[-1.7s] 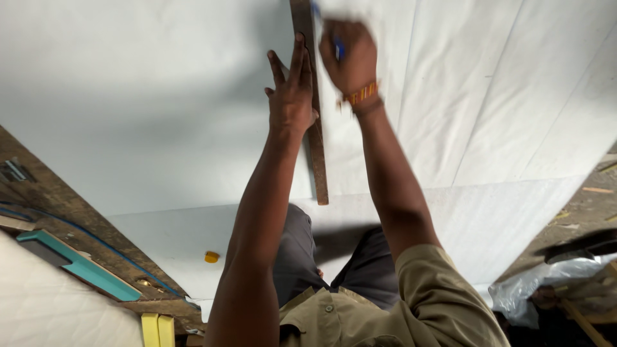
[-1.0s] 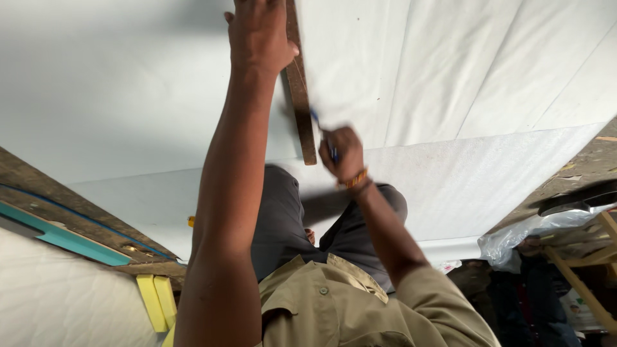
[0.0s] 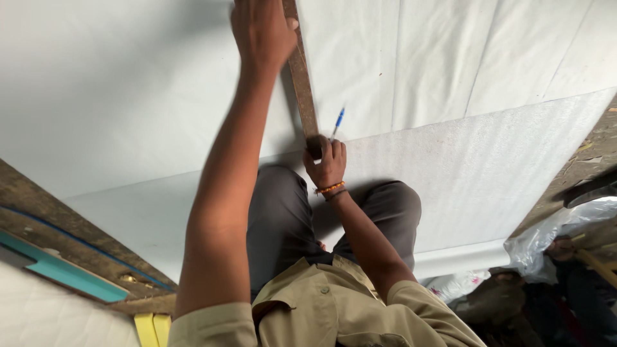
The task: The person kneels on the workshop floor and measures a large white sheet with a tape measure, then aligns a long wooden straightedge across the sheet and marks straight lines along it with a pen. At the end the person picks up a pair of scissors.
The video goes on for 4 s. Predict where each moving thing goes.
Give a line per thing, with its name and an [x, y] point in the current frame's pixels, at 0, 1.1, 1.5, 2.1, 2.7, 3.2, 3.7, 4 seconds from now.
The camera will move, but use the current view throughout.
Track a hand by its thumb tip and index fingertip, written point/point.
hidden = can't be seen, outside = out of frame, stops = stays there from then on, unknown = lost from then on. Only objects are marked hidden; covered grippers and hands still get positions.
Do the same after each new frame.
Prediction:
long wooden straightedge: [300, 72] outside outside [223, 89] [231, 92] [228, 91] [203, 39] [207, 39]
blue ballpoint pen: [336, 127] [375, 141] [376, 138] [385, 137] [386, 137] [387, 137] [379, 139] [380, 138]
right hand: [306, 150]/[319, 134] [353, 136]/[365, 121] [354, 136]/[366, 121] [363, 139]/[372, 126] [364, 141]/[373, 128] [364, 141]/[373, 128] [357, 137]/[368, 121] [356, 137]/[369, 122]

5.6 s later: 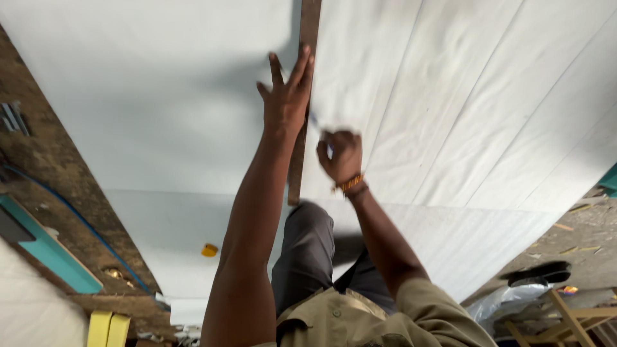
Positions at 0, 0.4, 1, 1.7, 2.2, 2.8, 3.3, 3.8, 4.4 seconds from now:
long wooden straightedge: [305, 82] [301, 129] [268, 113] [222, 91] [220, 85] [221, 88] [224, 114] stops
blue ballpoint pen: [321, 132] [310, 201] [336, 194] [350, 164] [352, 160] stops
left hand: [296, 90]/[310, 55] [297, 108]/[304, 63] unknown
right hand: [321, 139]/[320, 131] [312, 206]/[309, 197] [331, 197]/[334, 187] [335, 166]/[338, 151] stops

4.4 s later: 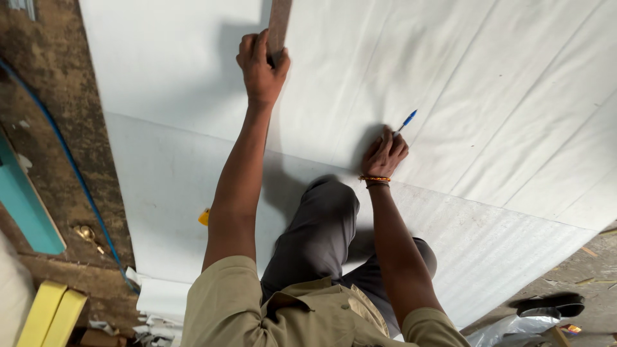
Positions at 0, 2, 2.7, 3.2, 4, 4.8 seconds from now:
long wooden straightedge: [278, 34] outside outside [281, 42] outside outside
blue ballpoint pen: [403, 125] hidden [294, 86] [289, 89] [292, 161] [386, 212]
left hand: [291, 40]/[270, 14] [278, 41]/outside [270, 45]/outside [267, 47]/outside [281, 66]/[268, 29] [191, 163]/[174, 146]

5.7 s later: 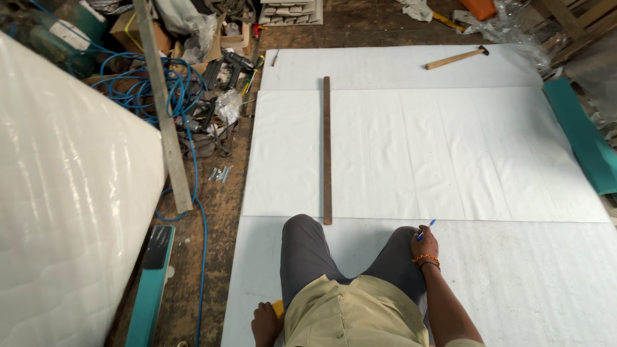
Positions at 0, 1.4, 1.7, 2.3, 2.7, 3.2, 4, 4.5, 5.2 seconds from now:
long wooden straightedge: [327, 149] [319, 144] [312, 142] [295, 140] [291, 146] [292, 145] [288, 190] [289, 191] [291, 177]
blue ballpoint pen: [426, 229] [413, 229] [413, 228] [414, 231] stops
left hand: [287, 309]/[272, 304] [318, 210]/[306, 206] [310, 206]/[299, 204] [298, 205]/[288, 203] [294, 210]/[285, 209] [299, 209]/[284, 199] [291, 232]/[279, 218] stops
right hand: [414, 227]/[419, 220] [403, 231]/[406, 224] [403, 230]/[406, 222] [405, 234]/[408, 227] [407, 237]/[409, 230] [405, 234]/[407, 227] [409, 242]/[410, 235] [409, 241]/[409, 234] [407, 236]/[408, 229]

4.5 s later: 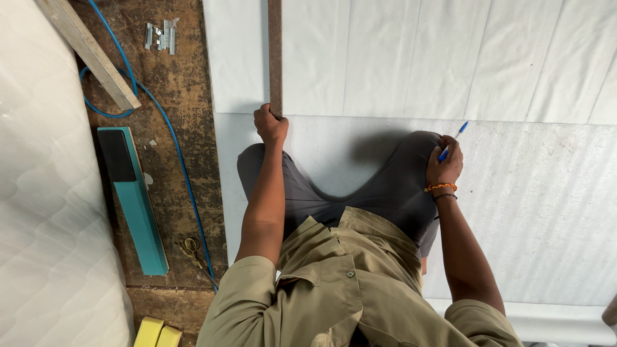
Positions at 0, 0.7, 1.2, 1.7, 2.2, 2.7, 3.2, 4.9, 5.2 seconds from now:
long wooden straightedge: [276, 50] [275, 26] [274, 20] [274, 21] [273, 9] outside outside [263, 27] [262, 6]
blue ballpoint pen: [454, 141] [454, 139] [454, 138] [455, 140] [411, 48] hidden hidden [319, 127] [346, 134]
left hand: [283, 118]/[269, 102] [286, 116]/[271, 100] [287, 116]/[271, 99] [287, 100]/[261, 91] [274, 26]/outside [276, 19]/outside [278, 24]/outside [292, 32]/[273, 5] [283, 66]/[268, 51]
right hand: [438, 146]/[442, 136] [439, 142]/[443, 132] [440, 141]/[443, 131] [440, 143]/[445, 134] [408, 51]/[410, 35] unknown

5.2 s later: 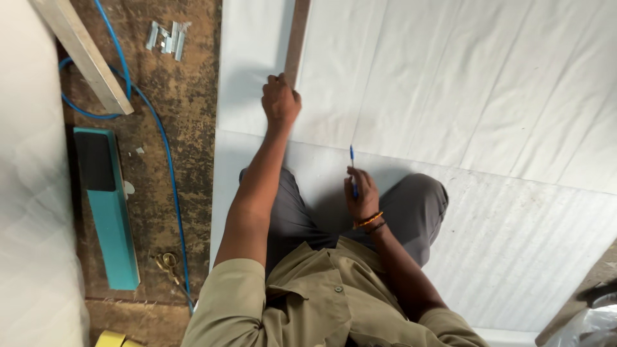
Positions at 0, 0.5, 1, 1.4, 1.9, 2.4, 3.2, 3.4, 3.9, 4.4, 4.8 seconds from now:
long wooden straightedge: [296, 43] [212, 64] [179, 119] [169, 130] [126, 227] stops
blue ballpoint pen: [353, 172] [346, 163] [335, 161] [322, 162] [265, 184] [284, 199] [288, 202] [277, 193] [178, 153] stops
left hand: [293, 88]/[280, 70] [216, 147]/[199, 133] [204, 196]/[184, 183] [193, 195]/[182, 184] [243, 199]/[257, 193] [243, 236]/[237, 232] [270, 232]/[263, 233] [262, 215]/[258, 213] [183, 185]/[164, 176] [185, 268]/[174, 274] [175, 273]/[168, 281]
right hand: [348, 178]/[350, 167] [339, 188]/[339, 172] [330, 189]/[327, 177] [319, 193]/[321, 177] [276, 216]/[276, 205] [286, 219]/[285, 209] [276, 218]/[279, 210] [272, 213]/[272, 196] [325, 204]/[325, 195] [346, 206]/[349, 197] [340, 214]/[343, 206]

